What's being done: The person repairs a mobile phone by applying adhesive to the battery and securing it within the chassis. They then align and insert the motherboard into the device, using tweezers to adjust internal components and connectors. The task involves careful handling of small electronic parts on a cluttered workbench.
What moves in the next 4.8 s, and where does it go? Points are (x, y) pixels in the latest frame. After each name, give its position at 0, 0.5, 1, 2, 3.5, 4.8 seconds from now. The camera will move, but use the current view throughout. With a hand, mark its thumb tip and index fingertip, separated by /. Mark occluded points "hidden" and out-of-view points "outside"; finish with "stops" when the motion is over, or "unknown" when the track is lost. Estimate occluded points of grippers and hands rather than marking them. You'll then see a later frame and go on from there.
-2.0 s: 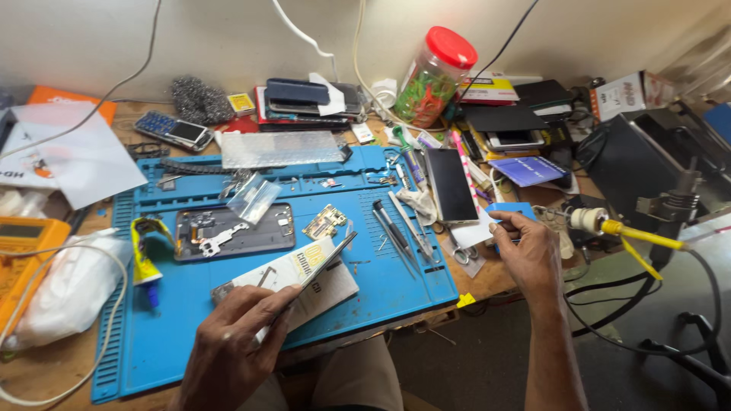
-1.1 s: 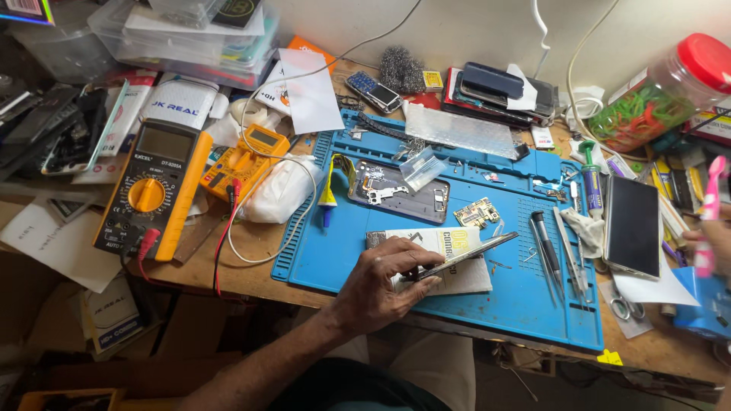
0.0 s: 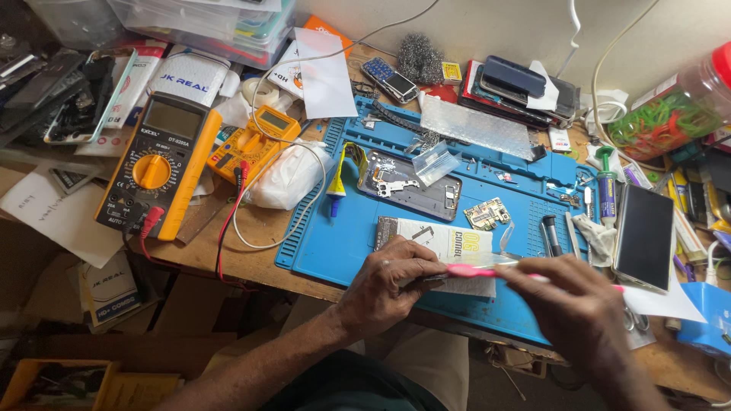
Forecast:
phone chassis with battery: (471, 264) (475, 263) (478, 266) (475, 271) (487, 307) (467, 268)
pink toothbrush: (528, 276) (535, 277) (506, 283) (585, 262) (615, 267) (615, 267)
left hand: (435, 284)/(450, 266) (433, 283)/(447, 263) (431, 281)/(443, 263) (434, 296)/(444, 265) (412, 333)/(395, 329) (420, 271)/(412, 261)
right hand: (521, 278)/(503, 263) (517, 284)/(501, 264) (508, 293)/(490, 274) (566, 274)/(574, 251) (565, 248)/(569, 234) (647, 289)/(671, 284)

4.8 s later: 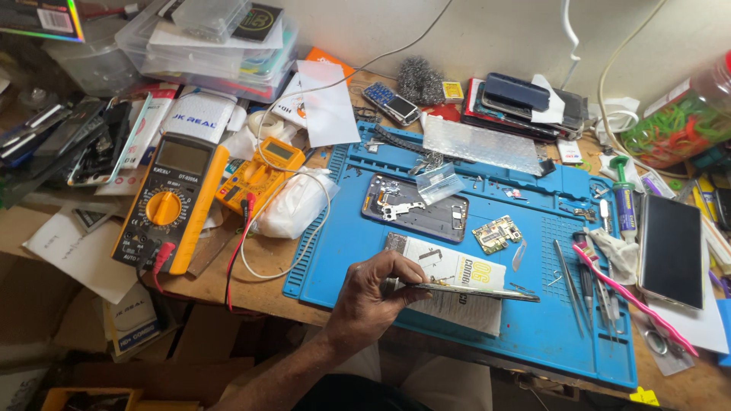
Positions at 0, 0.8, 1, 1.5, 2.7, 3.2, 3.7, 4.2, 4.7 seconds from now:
phone chassis with battery: (474, 291) (479, 291) (478, 288) (444, 279) (435, 277) (434, 277) (438, 278) (441, 278) (446, 279)
yellow glue tube: hidden hidden (630, 333) (505, 289) (495, 288) (496, 287) (507, 288) (509, 289) (517, 289)
right hand: (676, 308)/(703, 302) (643, 348)/(661, 346) (600, 330)/(613, 328) (496, 291)/(502, 266) (490, 292)/(496, 268) (491, 292)/(498, 268) (501, 290)/(508, 270) (502, 291)/(508, 270) (510, 290)/(515, 271)

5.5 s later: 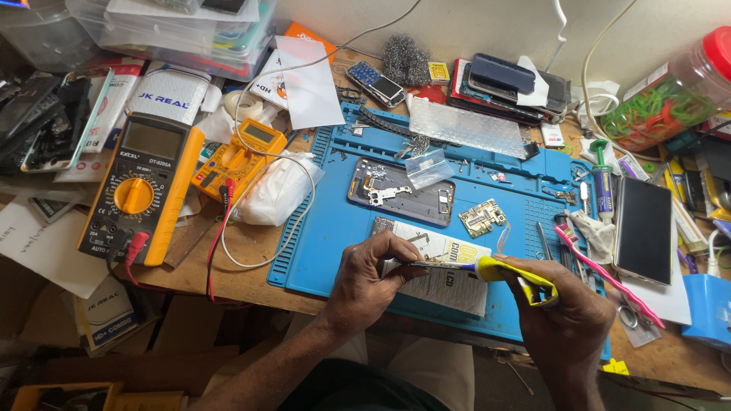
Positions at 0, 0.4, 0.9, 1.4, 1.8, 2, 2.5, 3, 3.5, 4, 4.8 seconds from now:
phone chassis with battery: (443, 265) (463, 271) (452, 271) (449, 259) stops
yellow glue tube: (516, 276) (596, 286) (560, 298) (389, 335) (371, 322) (384, 324) (386, 331) (386, 331) (385, 330) (391, 311) (398, 314)
small blue glue cap: hidden hidden hidden hidden hidden hidden (433, 271) (427, 272) (427, 272) (434, 285) (409, 302)
left hand: (415, 273)/(415, 266) (417, 276)/(413, 267) (386, 263)/(394, 242) (365, 365)/(380, 307) (361, 296)/(376, 270) (377, 304)/(394, 274) (395, 306)/(401, 270) (398, 308)/(400, 269) (399, 308)/(400, 270) (413, 322)/(404, 269) (418, 345)/(413, 287)
right hand: (505, 277)/(513, 258) (584, 282)/(587, 283) (579, 306)/(561, 277) (486, 337)/(478, 300) (500, 341)/(496, 311) (481, 332)/(475, 307) (445, 273)/(432, 265) (438, 275)/(426, 269) (437, 275)/(426, 268) (441, 288)/(433, 279) (418, 302)/(418, 290)

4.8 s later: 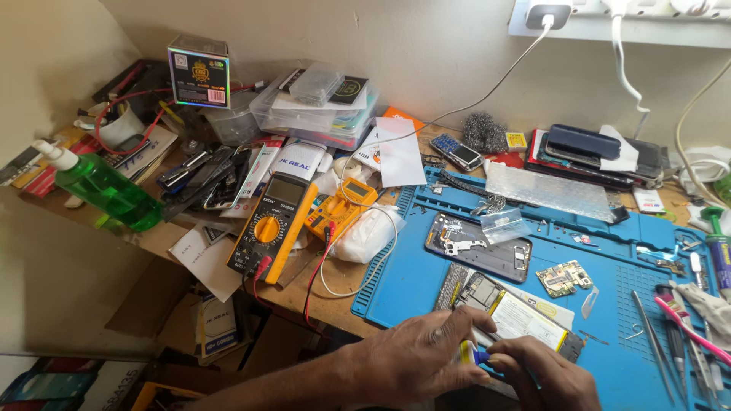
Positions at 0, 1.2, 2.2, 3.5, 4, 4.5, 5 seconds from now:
yellow glue tube: (466, 355) (418, 261) stops
small blue glue cap: (483, 357) (424, 232) stops
left hand: (482, 382)/(481, 329) (486, 333)/(492, 314) (495, 328)/(505, 311) (479, 324)/(505, 321) stops
right hand: (494, 360)/(494, 349) (533, 363)/(532, 319) (529, 348)/(527, 324) (529, 329)/(528, 318) (519, 327)/(521, 318) stops

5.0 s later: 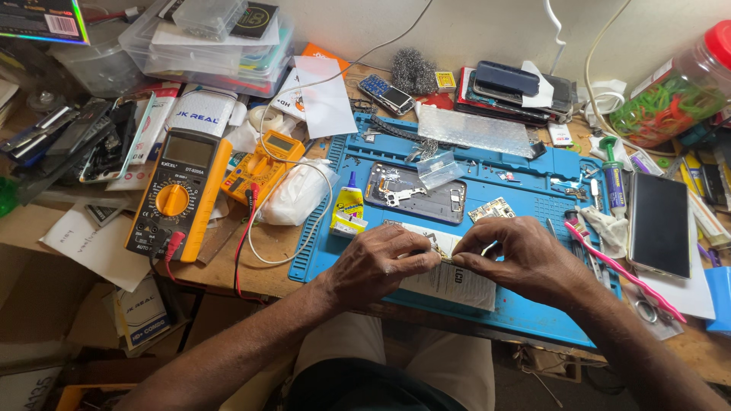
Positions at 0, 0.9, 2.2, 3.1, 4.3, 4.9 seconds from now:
metal tweezers: (551, 226) (551, 226) (551, 226) (551, 226) (551, 226) (519, 251)
left hand: (416, 266)/(436, 259) (415, 257)/(437, 253) (422, 256)/(433, 248) (396, 286)/(405, 280) (402, 290)/(418, 244) (396, 310)/(416, 288)
right hand: (454, 262)/(456, 255) (456, 255)/(456, 255) (460, 273)/(454, 253) (467, 303)/(445, 277) (606, 271)/(607, 255) (581, 250)/(581, 252)

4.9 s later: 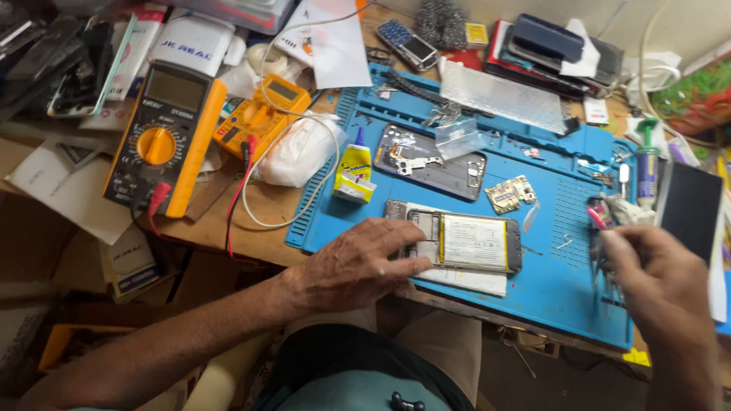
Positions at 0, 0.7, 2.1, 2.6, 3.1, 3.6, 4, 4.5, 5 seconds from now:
phone chassis with battery: (463, 241) (457, 227) (458, 230) (459, 232) (461, 230) (461, 230) (461, 230) (464, 232) (460, 239)
metal tweezers: (598, 260) (495, 234) (492, 236) (539, 231) (449, 270) (448, 271) (445, 270) (471, 274) (474, 274)
left hand: (402, 284)/(427, 263) (409, 303)/(435, 264) (409, 303)/(431, 262) (411, 302)/(431, 261) (413, 279)/(427, 244) (421, 260)/(429, 212) (424, 258)/(429, 209) (433, 248)/(435, 220) (428, 243)/(441, 224)
right hand: (603, 237)/(601, 239) (472, 254)/(483, 236) (469, 257)/(479, 239) (506, 251)/(515, 237) (463, 271)/(458, 255) (462, 272)/(457, 253) (466, 272)/(456, 251) (484, 259)/(482, 240) (477, 264)/(480, 244)

